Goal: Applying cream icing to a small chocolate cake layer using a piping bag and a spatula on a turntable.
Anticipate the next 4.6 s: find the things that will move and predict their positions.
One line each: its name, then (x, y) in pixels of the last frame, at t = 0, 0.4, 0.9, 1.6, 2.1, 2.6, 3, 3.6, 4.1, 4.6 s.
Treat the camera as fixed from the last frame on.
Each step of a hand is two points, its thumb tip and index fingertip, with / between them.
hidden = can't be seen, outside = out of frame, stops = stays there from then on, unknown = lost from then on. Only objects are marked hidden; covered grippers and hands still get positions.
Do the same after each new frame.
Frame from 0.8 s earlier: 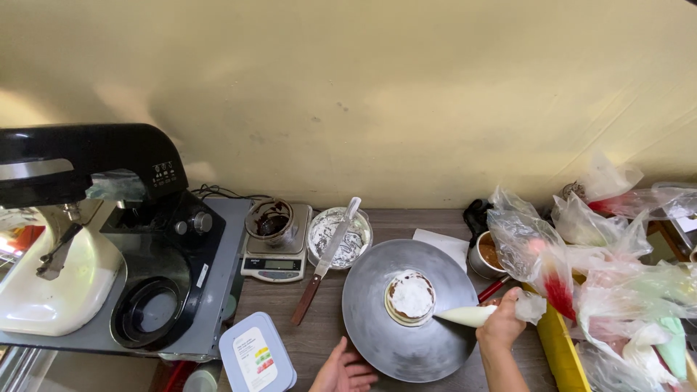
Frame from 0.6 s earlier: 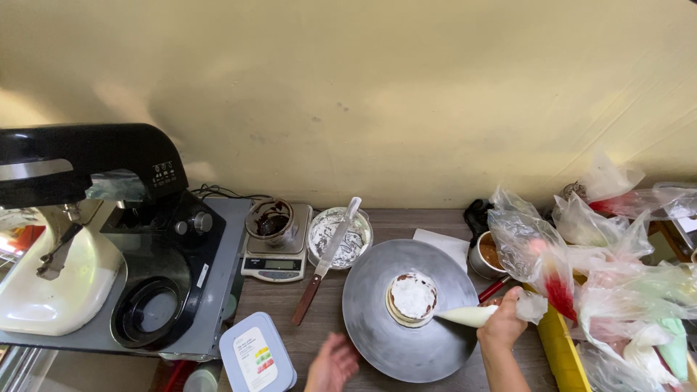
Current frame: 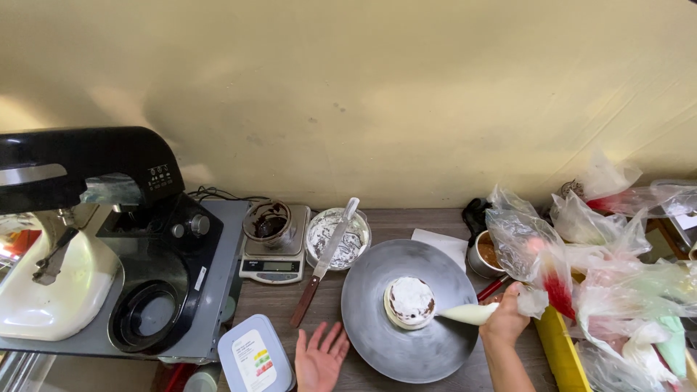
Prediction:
piping bag of white cream: (490, 313) (489, 308) (491, 306) (491, 304) (492, 305) (490, 305) (501, 313) (461, 326) (485, 313) (478, 320)
left hand: (308, 328)/(334, 326) (316, 327)/(340, 332) (311, 325)/(343, 326) (315, 329)/(341, 333) (317, 329)/(348, 334) (329, 336)/(357, 343) (337, 338)/(349, 338) (442, 344)/(450, 313) (395, 380)/(397, 378) (333, 345)/(351, 346)
right hand: (516, 284)/(513, 288) (512, 279)/(510, 282) (513, 278)/(512, 279) (509, 274)/(508, 276) (510, 272)/(509, 275) (508, 273)/(506, 275) (530, 286)/(519, 291) (474, 306)/(454, 296) (505, 282)/(494, 298) (497, 288)/(484, 305)

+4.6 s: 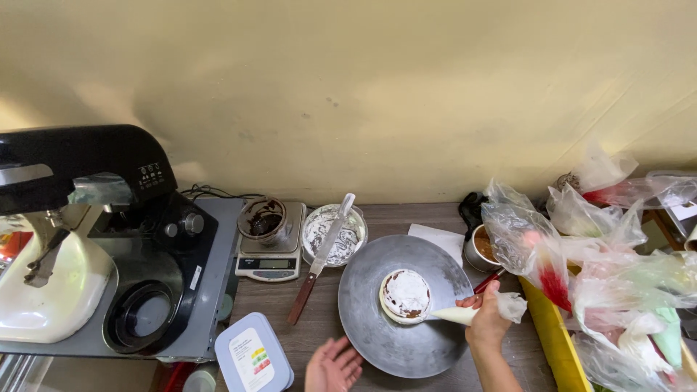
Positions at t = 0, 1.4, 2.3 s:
piping bag of white cream: (477, 315) (467, 345) (494, 335)
left hand: (334, 342)/(351, 342) (410, 355)/(405, 341) (333, 327)/(328, 328)
right hand: (497, 282)/(483, 300) (488, 309)/(479, 335) (519, 310)/(502, 328)

